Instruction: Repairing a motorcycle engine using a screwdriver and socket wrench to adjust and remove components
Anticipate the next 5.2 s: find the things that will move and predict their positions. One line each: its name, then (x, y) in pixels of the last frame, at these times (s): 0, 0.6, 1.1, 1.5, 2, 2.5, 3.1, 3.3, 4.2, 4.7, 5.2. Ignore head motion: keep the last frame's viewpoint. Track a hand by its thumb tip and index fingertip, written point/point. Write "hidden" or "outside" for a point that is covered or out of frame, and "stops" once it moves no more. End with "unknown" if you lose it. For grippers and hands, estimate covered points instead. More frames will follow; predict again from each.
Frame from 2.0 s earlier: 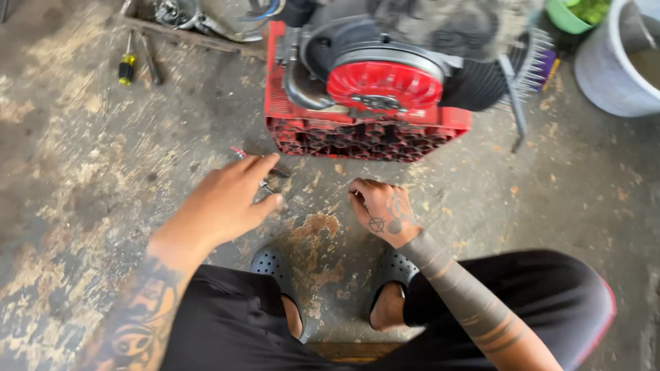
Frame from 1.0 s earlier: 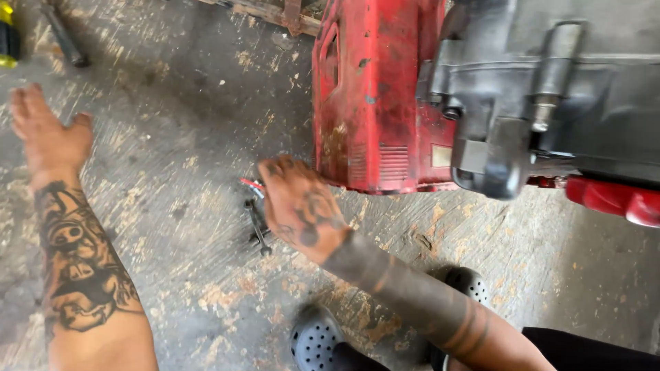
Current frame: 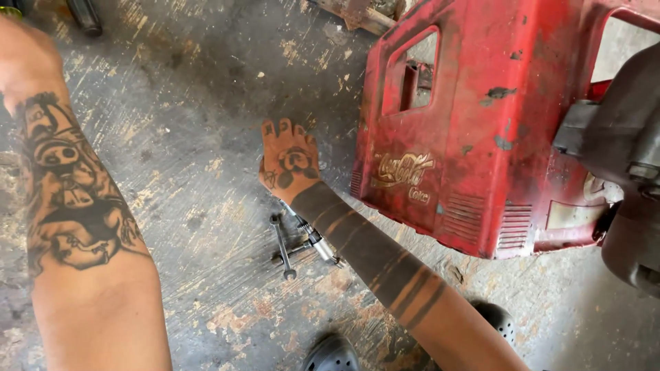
yellow and black flathead screwdriver: (8, 8) (21, 14) (137, 82) (249, 111) (251, 137) (362, 282) outside outside outside outside outside
slim dark-handled screwdriver: (82, 12) (82, 12) (82, 12) (82, 12) (127, 49) (236, 225) (216, 238) (207, 244) stops
left hand: (10, 17)/(11, 23) (26, 28)/(21, 6) (154, 137)/(137, 129) (129, 58)/(89, 12) (139, 99)/(147, 94) (250, 265)/(253, 261) unknown
right hand: (274, 159)/(270, 124) (265, 156)/(268, 122) (201, 129)/(221, 114) (237, 149)/(246, 140) (246, 180)/(253, 157) (352, 329)/(354, 306) outside outside outside outside outside

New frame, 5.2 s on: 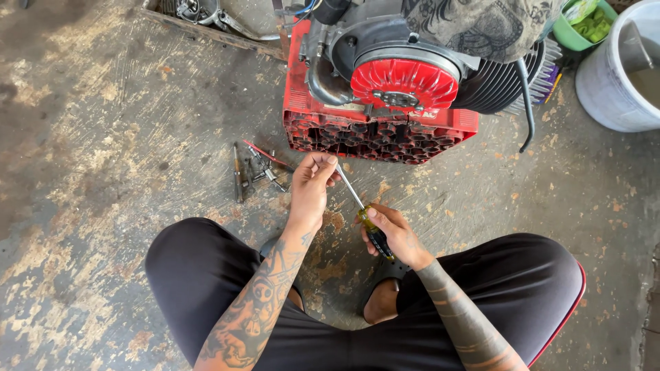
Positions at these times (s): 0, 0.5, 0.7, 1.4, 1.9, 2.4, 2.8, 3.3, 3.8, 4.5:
yellow and black flathead screwdriver: (364, 210) (353, 209) (351, 204) (350, 160) (351, 155) (346, 155) (346, 153) (344, 147) (342, 144) (340, 141)
left hand: (336, 158)/(336, 163) (317, 145)/(325, 154) (313, 139)/(318, 153) (362, 182)/(352, 186) (358, 186)/(345, 184) (355, 192)/(336, 175) (354, 193)/(335, 173) (352, 189)/(332, 158) (351, 188)/(331, 156) (347, 184)/(328, 152)
right hand: (372, 207)/(364, 226) (366, 213)/(348, 221) (365, 211)/(344, 203) (356, 158)/(340, 152) (355, 151)/(345, 147) (346, 156)/(340, 142) (345, 155)/(340, 139) (344, 150)/(340, 130) (342, 146)/(338, 126) (341, 144)/(337, 124)

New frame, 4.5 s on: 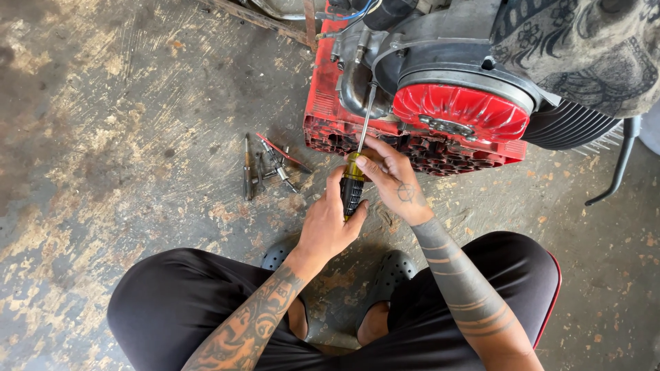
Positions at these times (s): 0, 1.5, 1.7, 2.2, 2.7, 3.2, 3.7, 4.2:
left hand: (362, 206)/(343, 167) (363, 207)/(348, 166) (362, 206)/(347, 166) (366, 197)/(350, 161) (361, 189)/(353, 164) (362, 194)/(341, 169) (348, 191)/(345, 179) (354, 197)/(351, 178)
right hand: (359, 161)/(356, 135) (359, 158)/(359, 134) (359, 157)/(360, 134) (358, 155)/(360, 132) (360, 151)/(360, 130) (355, 156)/(354, 140) (353, 161)/(345, 145) (352, 161)/(349, 146)

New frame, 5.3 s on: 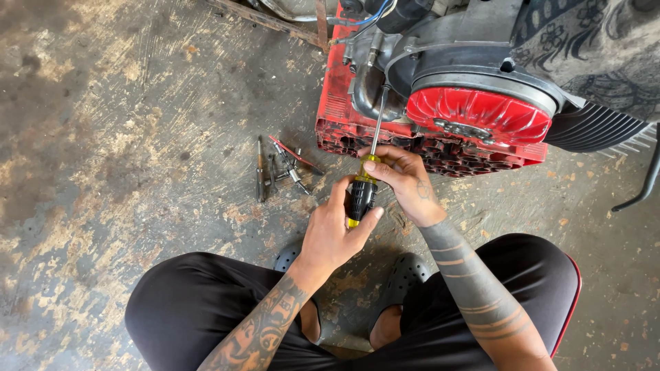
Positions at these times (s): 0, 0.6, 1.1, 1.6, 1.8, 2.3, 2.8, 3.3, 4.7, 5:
left hand: (373, 212)/(353, 177) (338, 189)/(368, 187) (364, 205)/(341, 170) (368, 203)/(351, 173) (352, 197)/(348, 176) (361, 198)/(354, 179) (372, 214)/(351, 184) (374, 215)/(353, 183) (377, 205)/(361, 186) (367, 197)/(364, 185)
right hand: (366, 164)/(361, 152) (367, 167)/(354, 148) (375, 161)/(355, 139) (378, 164)/(363, 132) (372, 160)/(363, 132) (374, 161)/(363, 130) (379, 164)/(367, 129) (382, 165)/(372, 132) (363, 163)/(377, 127) (368, 161)/(374, 122)

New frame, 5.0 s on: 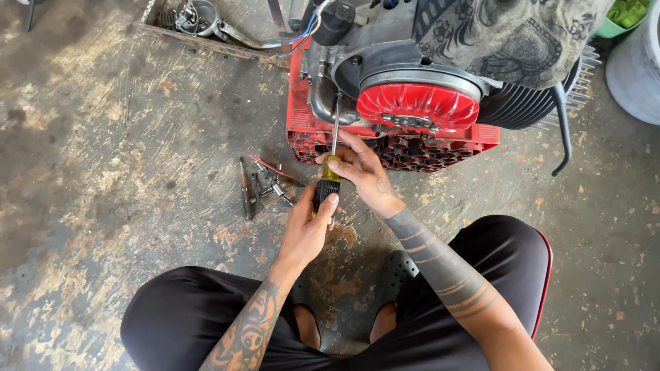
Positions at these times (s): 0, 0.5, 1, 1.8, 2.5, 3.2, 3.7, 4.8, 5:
left hand: (334, 196)/(333, 186) (342, 200)/(326, 185) (342, 202)/(314, 178) (335, 198)/(322, 183) (340, 203)/(320, 190) (339, 205)/(324, 197) (321, 197)/(338, 199) (330, 199)/(332, 191) (336, 202)/(322, 189)

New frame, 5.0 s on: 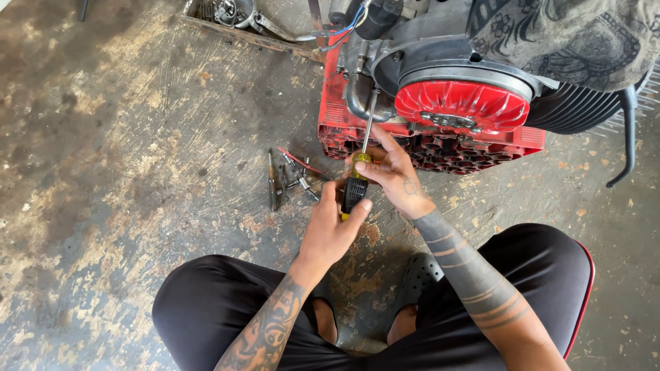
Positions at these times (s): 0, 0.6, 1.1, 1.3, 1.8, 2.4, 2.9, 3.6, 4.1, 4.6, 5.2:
left hand: (365, 199)/(350, 185) (359, 196)/(350, 186) (351, 191)/(358, 189) (367, 203)/(350, 190) (364, 200)/(351, 188) (361, 202)/(352, 192) (359, 201)/(350, 192) (347, 193)/(356, 192) (357, 201)/(360, 199) (365, 210)/(359, 201) (369, 213)/(346, 198)
right hand: (360, 166)/(371, 122) (361, 170)/(370, 124) (358, 166)/(361, 125) (354, 168)/(363, 126) (354, 169)/(364, 128) (354, 169)/(360, 129) (356, 168)/(360, 132) (351, 181)/(339, 152) (355, 186)/(344, 154) (354, 191)/(349, 160) (354, 194)/(355, 161)

